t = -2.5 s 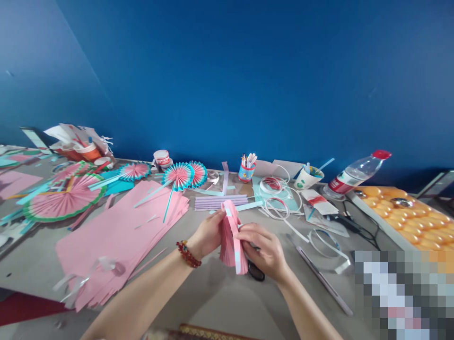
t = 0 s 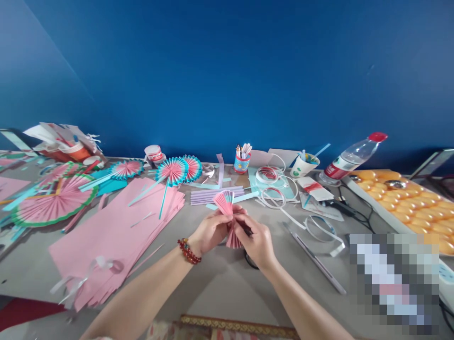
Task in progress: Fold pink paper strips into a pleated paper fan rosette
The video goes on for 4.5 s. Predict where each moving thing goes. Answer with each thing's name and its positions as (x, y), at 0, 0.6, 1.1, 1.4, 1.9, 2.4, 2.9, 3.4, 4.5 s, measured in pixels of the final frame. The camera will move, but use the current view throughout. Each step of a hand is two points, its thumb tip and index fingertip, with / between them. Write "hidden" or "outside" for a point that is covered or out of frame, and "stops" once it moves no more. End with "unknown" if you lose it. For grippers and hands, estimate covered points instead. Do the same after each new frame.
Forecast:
pleated pink paper: (229, 218) (229, 216) (232, 228) (242, 234) (226, 227) (221, 227) (216, 220) (218, 224) (220, 220)
pleated pink paper with blue and purple edges: hidden hidden hidden hidden (240, 230) (241, 231) (245, 219) (235, 215) hidden
left hand: (234, 215)/(241, 210) (229, 213)/(232, 215) (231, 223)/(235, 228) (243, 230)/(248, 233) (229, 223)/(239, 221) (222, 220)/(229, 224) (218, 212)/(226, 224) (220, 211)/(229, 223) (217, 211)/(226, 212)
right hand: (236, 224)/(231, 221) (240, 222)/(235, 227) (253, 219)/(247, 221) (245, 224)/(242, 230) (239, 220)/(235, 221) (241, 218)/(236, 216) (247, 215)/(243, 212) (248, 229)/(229, 218) (229, 252)/(221, 218)

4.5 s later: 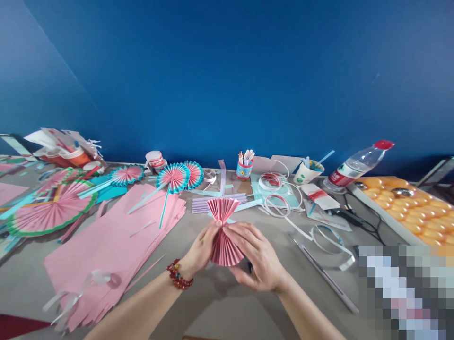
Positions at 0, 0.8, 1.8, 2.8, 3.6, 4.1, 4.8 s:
pleated pink paper: (223, 231) (228, 226) (225, 231) (220, 228) (216, 222) (222, 221) (220, 215)
left hand: (219, 221)/(229, 223) (226, 226)/(234, 229) (224, 221)/(237, 225) (223, 221)/(234, 227) (222, 223)/(227, 225) (229, 229)/(232, 229) (227, 227)/(228, 225)
right hand: (233, 267)/(224, 230) (226, 248)/(229, 233) (242, 237)/(232, 225) (232, 248)/(222, 228) (224, 249)/(221, 236) (230, 248)/(227, 250) (227, 250)/(228, 231)

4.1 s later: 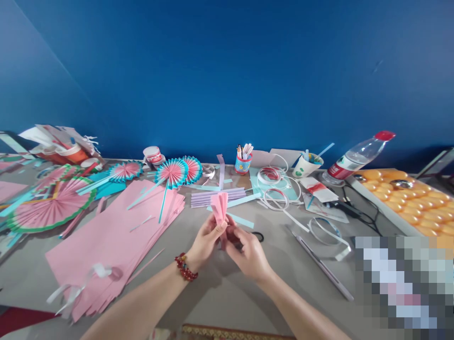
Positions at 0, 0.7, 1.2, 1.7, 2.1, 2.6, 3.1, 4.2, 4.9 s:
left hand: (227, 223)/(231, 222) (225, 220)/(227, 219) (228, 227)/(233, 225) (227, 228)/(234, 226) (226, 227)/(232, 227) (225, 225)/(229, 227) (227, 227)/(230, 226) (226, 233)/(232, 228) (224, 227)/(231, 229)
right hand: (228, 240)/(225, 242) (225, 242)/(226, 224) (223, 250)/(224, 234) (225, 253)/(222, 233) (225, 253)/(223, 233) (224, 251)/(226, 228) (224, 250)/(225, 229) (228, 238)/(232, 237) (229, 237)/(233, 237)

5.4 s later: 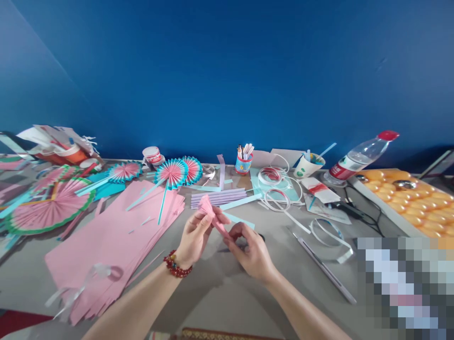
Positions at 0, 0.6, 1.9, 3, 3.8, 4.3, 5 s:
pleated pink paper: (214, 218) (214, 224) (214, 228) (212, 226) (215, 235) (218, 239) (215, 231)
left hand: (210, 215)/(218, 213) (211, 215)/(217, 216) (209, 216)/(220, 219) (210, 214)/(216, 216) (209, 203)/(211, 209) (215, 211)/(213, 211) (217, 214)/(224, 225)
right hand: (228, 239)/(232, 240) (222, 244)/(228, 244) (222, 254)/(227, 248) (218, 248)/(224, 247) (217, 248)/(224, 246) (218, 247)/(225, 247) (215, 260)/(218, 252)

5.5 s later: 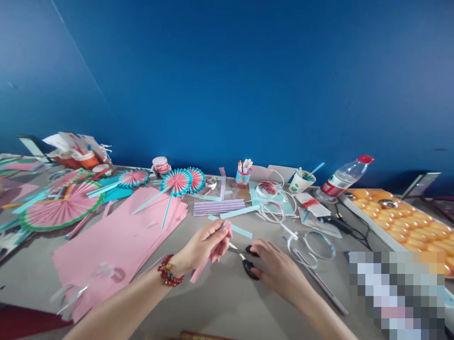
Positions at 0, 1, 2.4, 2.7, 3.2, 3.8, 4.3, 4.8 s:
black-handled scissors: (245, 258) (243, 247) (241, 256) stops
left hand: (228, 225)/(229, 240) (223, 227)/(223, 239) (226, 240)/(223, 259) (225, 240)/(225, 255) (226, 240)/(225, 254) (227, 243)/(223, 256) (227, 243)/(221, 265) (227, 243)/(223, 261)
right hand: (258, 267)/(251, 253) (238, 257)/(244, 253) (235, 273)/(253, 264) (234, 270)/(253, 265) (236, 273)/(250, 265) (236, 278)/(251, 268) (235, 274)/(253, 269) (235, 272)/(252, 269)

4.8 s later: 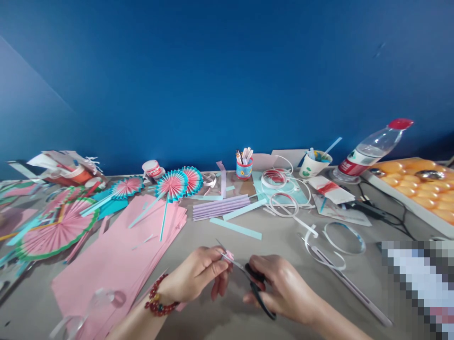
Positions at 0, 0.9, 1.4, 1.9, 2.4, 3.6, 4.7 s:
pleated pink paper: (204, 280) (208, 283) (207, 283) (210, 283) stops
black-handled scissors: (247, 272) (249, 275) (247, 275) (249, 276) (249, 275) (249, 275) (258, 255)
left hand: (229, 260)/(227, 280) (233, 264)/(229, 284) (232, 264)/(228, 285) (233, 265)/(223, 293) (233, 264)/(221, 294) (235, 266)/(223, 294) (231, 266)/(234, 277)
right hand: (242, 291)/(262, 285) (239, 296)/(261, 286) (239, 293)/(262, 286) (242, 292)/(260, 285) (244, 288)/(263, 287) (241, 285)/(262, 285) (246, 261)/(255, 256)

